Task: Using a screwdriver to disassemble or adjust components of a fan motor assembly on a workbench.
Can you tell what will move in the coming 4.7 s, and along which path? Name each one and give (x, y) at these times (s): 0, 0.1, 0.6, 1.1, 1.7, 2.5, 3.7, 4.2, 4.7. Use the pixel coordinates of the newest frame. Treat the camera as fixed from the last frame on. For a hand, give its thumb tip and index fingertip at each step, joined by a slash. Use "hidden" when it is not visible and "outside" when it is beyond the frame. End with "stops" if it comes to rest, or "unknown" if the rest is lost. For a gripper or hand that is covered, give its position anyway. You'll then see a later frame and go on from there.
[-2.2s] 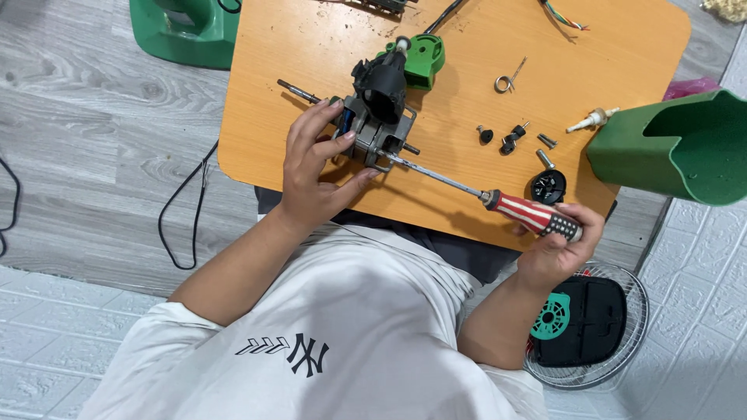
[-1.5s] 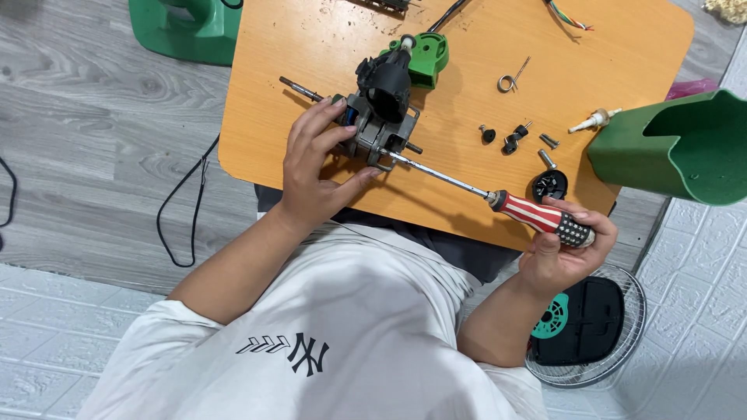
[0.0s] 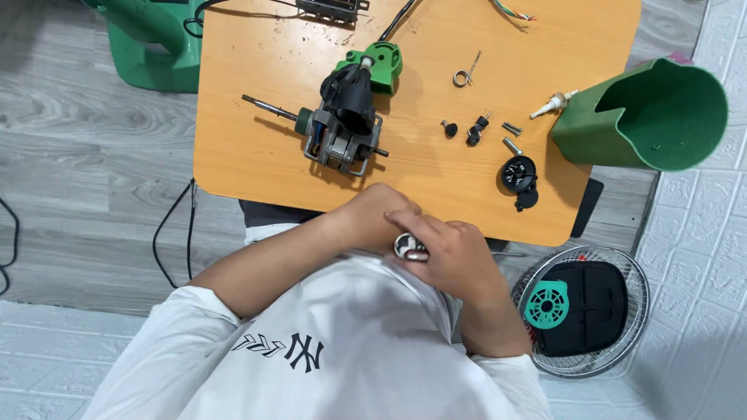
screwdriver with American flag handle: (407, 246) (415, 239) (411, 232) (411, 227) (411, 228) (411, 226) (414, 223) (575, 298) (594, 225)
left hand: (406, 230)/(403, 233) (405, 235)/(400, 224) (398, 235)/(400, 223) (393, 235)/(396, 219) (397, 237)/(402, 222) (395, 233)/(396, 220) (401, 234)/(403, 222) (422, 236)/(413, 225) (420, 234)/(412, 225)
right hand: (392, 260)/(391, 216) (393, 251)/(399, 209) (389, 239)/(393, 205) (388, 237)/(403, 206) (386, 238)/(392, 191) (385, 236)/(403, 208) (386, 233)/(394, 197) (578, 379)/(627, 326) (627, 265)/(649, 256)

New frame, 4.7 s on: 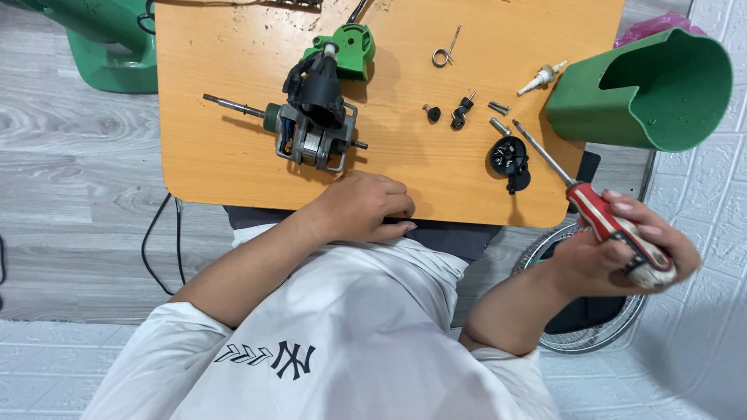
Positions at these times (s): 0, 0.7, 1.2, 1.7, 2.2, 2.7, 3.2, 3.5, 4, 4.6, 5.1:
screwdriver with American flag handle: (592, 207) (577, 216) (537, 262) (528, 267) (535, 268) (531, 253) (525, 235) (505, 225) (493, 219) (493, 218) (465, 199)
small metal screw: (500, 106) (506, 118) (419, 155) (403, 179) (407, 184) (406, 185) hidden hidden hidden hidden hidden
left hand: (411, 225)/(403, 216) (411, 223)/(406, 214) (410, 193)/(415, 143) (404, 185)/(404, 175) (405, 186)/(410, 181) (406, 189)/(408, 184) (401, 193)/(420, 184) (400, 188)/(401, 192) (394, 181)/(399, 194) (395, 181)/(398, 195) (392, 209)/(399, 222)
right hand: (629, 249)/(652, 235) (597, 281)/(633, 259) (586, 352)/(606, 304) (599, 360)/(603, 302) (613, 355)/(613, 298) (597, 308)/(605, 274) (590, 283)/(649, 236) (566, 300)/(608, 232) (457, 417)/(431, 392) outside (560, 365)/(524, 348)

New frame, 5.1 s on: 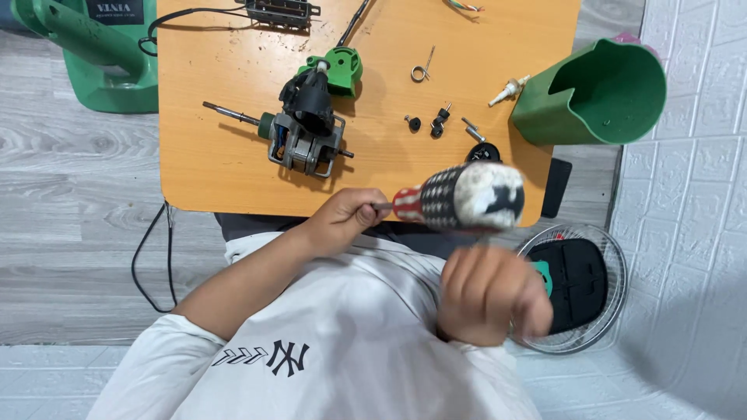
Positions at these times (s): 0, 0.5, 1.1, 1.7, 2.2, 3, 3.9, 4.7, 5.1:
screwdriver with American flag handle: (438, 199) (491, 258) (505, 255) (493, 228) (470, 225) (484, 214) (500, 214) (509, 226) (507, 219)
left hand: (371, 210)/(379, 224) (401, 231)/(404, 245) (407, 230)/(406, 246) (400, 225)/(399, 245) (366, 219)/(386, 214) (392, 209)/(396, 189) (376, 195)/(390, 176) (384, 204)/(384, 195) (385, 201)/(385, 196)
right hand: (522, 336)/(493, 328) (383, 202)/(356, 211) (377, 203)/(363, 207) (376, 198)/(353, 205) (517, 249)/(536, 194) (527, 224)/(542, 212) (548, 222)/(559, 209) (549, 242)/(570, 228) (554, 229)/(565, 216)

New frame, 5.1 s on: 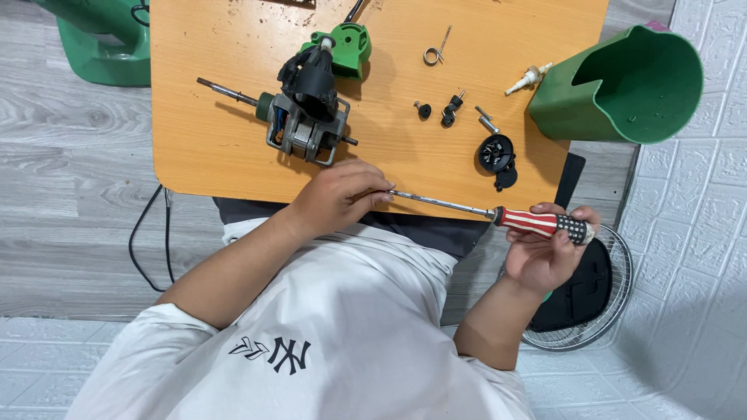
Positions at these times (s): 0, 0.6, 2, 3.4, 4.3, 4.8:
screwdriver with American flag handle: (517, 219) (535, 221) (510, 211) (495, 194) (506, 180) (508, 193)
fan motor assembly with black gearbox: (307, 114) (307, 114) (314, 114) (300, 115) (291, 101) (309, 118)
small metal screw: (389, 191) (404, 190) (379, 187) (343, 167) (368, 157) (381, 166)
left hand: (391, 196)/(390, 191) (270, 288)/(290, 236) (328, 161)/(324, 117) (320, 178)/(273, 95) (324, 157)/(262, 70) (337, 165)/(300, 109)
right hand: (567, 233)/(580, 219) (583, 231)/(583, 214) (552, 216)/(551, 201) (544, 205)/(551, 184) (557, 189)/(560, 170) (552, 203)/(557, 185)

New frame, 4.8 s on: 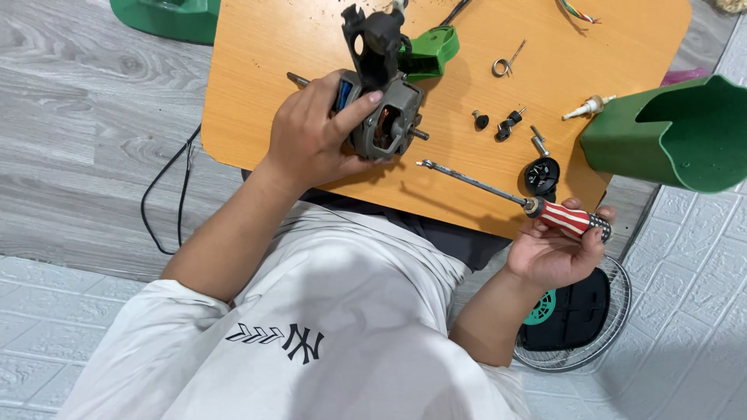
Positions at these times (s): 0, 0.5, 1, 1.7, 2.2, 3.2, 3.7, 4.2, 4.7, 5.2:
screwdriver with American flag handle: (550, 213) (555, 223) (550, 224) (524, 230) (529, 231) (519, 232) (515, 225) (508, 216) stops
small metal screw: (423, 163) (441, 166) (427, 172) (399, 195) (402, 190) (401, 197) (390, 175) (394, 160) (391, 161) (388, 164)
left hand: (393, 158)/(375, 94) (378, 139)/(386, 107) (390, 154)/(377, 111) (403, 199)/(409, 189) (397, 189)/(406, 187) (402, 198)/(409, 192) (368, 183)/(361, 167) (344, 156)/(343, 132) (348, 155)/(348, 139) (352, 158)/(351, 145)
right hand: (595, 231)/(603, 214) (597, 239)/(604, 226) (593, 240)/(601, 224) (578, 240)/(579, 224) (581, 242)/(585, 229) (567, 245)/(574, 230) (561, 237)/(558, 220) (551, 228)/(535, 212) (546, 229)/(542, 214) (545, 230)/(543, 216)

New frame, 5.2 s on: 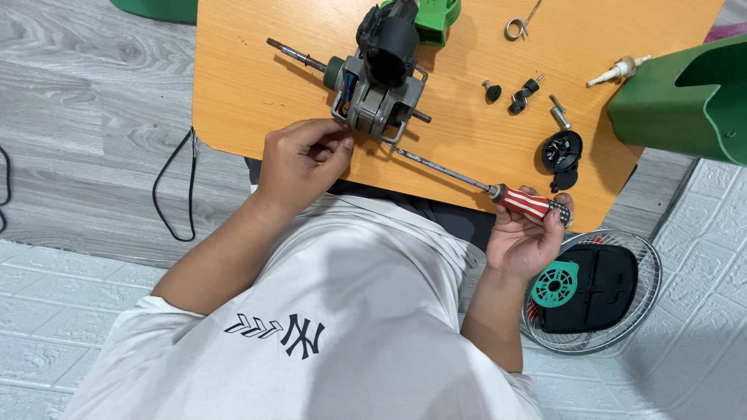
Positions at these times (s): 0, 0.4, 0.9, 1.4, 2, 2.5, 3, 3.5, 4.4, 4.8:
left hand: (346, 142)/(344, 128) (349, 144)/(345, 129) (360, 168)/(361, 132) (361, 177)/(361, 132) (358, 174)/(359, 125) (360, 178)/(360, 129) (362, 172)/(359, 157) (362, 170)/(357, 158) (357, 164)/(355, 154) (356, 167)/(356, 156)
right hand: (560, 213)/(559, 197) (562, 210)/(559, 196) (560, 211)/(558, 196) (565, 220)/(551, 196) (560, 229)/(560, 208) (550, 229)/(570, 211) (556, 232)/(583, 217) (564, 228)/(589, 210) (553, 229)/(573, 213) (543, 224)/(571, 205)

